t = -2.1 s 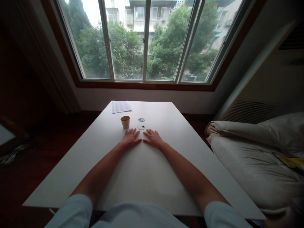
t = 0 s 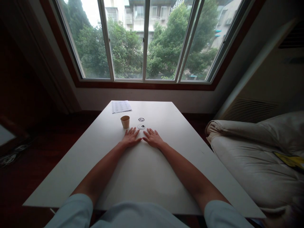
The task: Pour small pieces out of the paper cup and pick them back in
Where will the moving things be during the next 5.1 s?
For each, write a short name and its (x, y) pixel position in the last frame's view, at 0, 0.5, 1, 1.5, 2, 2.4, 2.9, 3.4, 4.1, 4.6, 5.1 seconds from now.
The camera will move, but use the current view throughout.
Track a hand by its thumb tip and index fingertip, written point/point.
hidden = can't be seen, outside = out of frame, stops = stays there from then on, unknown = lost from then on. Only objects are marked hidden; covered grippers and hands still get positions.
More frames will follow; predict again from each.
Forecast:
brown paper cup: (125, 122) (125, 122) (125, 122) (126, 122) (138, 126) (145, 130) (144, 130) (142, 134) (142, 135) stops
left hand: (142, 138)/(139, 130) (142, 138)/(139, 130) (140, 137)/(139, 131) (127, 127)/(125, 120) (135, 130)/(136, 127) (142, 135)/(144, 133) (135, 126)/(137, 126) (136, 125)/(140, 127) (138, 130)/(141, 130) (139, 128)/(143, 131) (140, 130)/(144, 132)

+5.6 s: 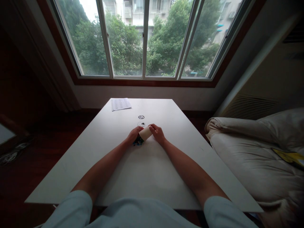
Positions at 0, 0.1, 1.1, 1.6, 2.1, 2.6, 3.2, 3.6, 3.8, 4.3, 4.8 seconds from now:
brown paper cup: (146, 133) (146, 133) (148, 131) (149, 131) (148, 127) (141, 128) (140, 125) stops
right hand: (150, 127)/(149, 128) (151, 127)/(149, 127) (154, 125)/(153, 126) (155, 124)/(153, 125) (156, 123)/(152, 124) (148, 129)/(146, 126) (147, 130)/(146, 125) (147, 131)/(147, 124) (147, 131)/(146, 125) (149, 129)/(149, 128) (147, 131)/(145, 129)

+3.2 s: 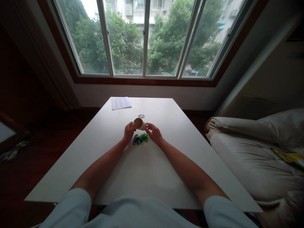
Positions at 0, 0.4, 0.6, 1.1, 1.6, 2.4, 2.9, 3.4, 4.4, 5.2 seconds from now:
pile of small green and blue pieces: (141, 139) (141, 139) (141, 139) (141, 139) (141, 139) (145, 137) (147, 141) (147, 141) (142, 136) (143, 135)
left hand: (135, 123)/(135, 128) (139, 125)/(138, 130) (137, 124)/(139, 129) (138, 127)/(140, 128) (139, 128)/(140, 127) (147, 137)/(147, 134) (151, 143)/(153, 137) (150, 139)/(151, 138) (143, 141)/(141, 134) (141, 136)/(141, 133)
right hand: (147, 129)/(146, 124) (146, 130)/(146, 123) (146, 130)/(146, 124) (149, 128)/(149, 127) (146, 130)/(145, 128) (150, 128)/(149, 129) (151, 128)/(150, 129) (151, 127)/(150, 129) (148, 131)/(147, 132) (143, 140)/(145, 133)

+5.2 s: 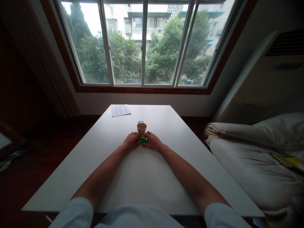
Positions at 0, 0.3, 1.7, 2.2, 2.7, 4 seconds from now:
brown paper cup: (142, 129) (142, 129) (144, 128) (147, 128) stops
left hand: (141, 141)/(141, 138) (141, 143)/(141, 138) (139, 136)/(141, 132) (141, 137)/(144, 132) (145, 145)/(147, 137) (150, 141)/(150, 138)
right hand: (143, 145)/(145, 138) (145, 143)/(146, 139) (149, 137)/(146, 136) (149, 136)/(147, 134) (151, 135)/(149, 135) (154, 133)/(152, 134)

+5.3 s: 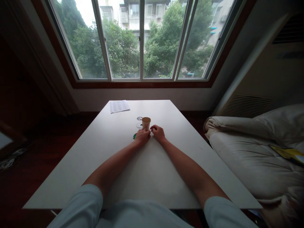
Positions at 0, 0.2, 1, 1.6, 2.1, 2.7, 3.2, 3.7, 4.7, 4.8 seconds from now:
pile of small green and blue pieces: (135, 136) (136, 136) (143, 134) (139, 134) stops
left hand: (150, 136)/(150, 135) (149, 136)/(148, 135) (143, 135)/(145, 134) (138, 137)/(139, 130) (141, 138)/(142, 130) (138, 131)/(141, 128) (133, 131)/(137, 131) (134, 132)/(135, 132) stops
right hand: (154, 129)/(151, 129) (154, 129)/(151, 129) (150, 132)/(147, 132) (151, 132)/(149, 133) (147, 133)/(147, 133) (146, 135)/(145, 133) (146, 135)/(145, 134) (151, 132)/(150, 132) (150, 129)/(149, 128) (150, 128)/(149, 127)

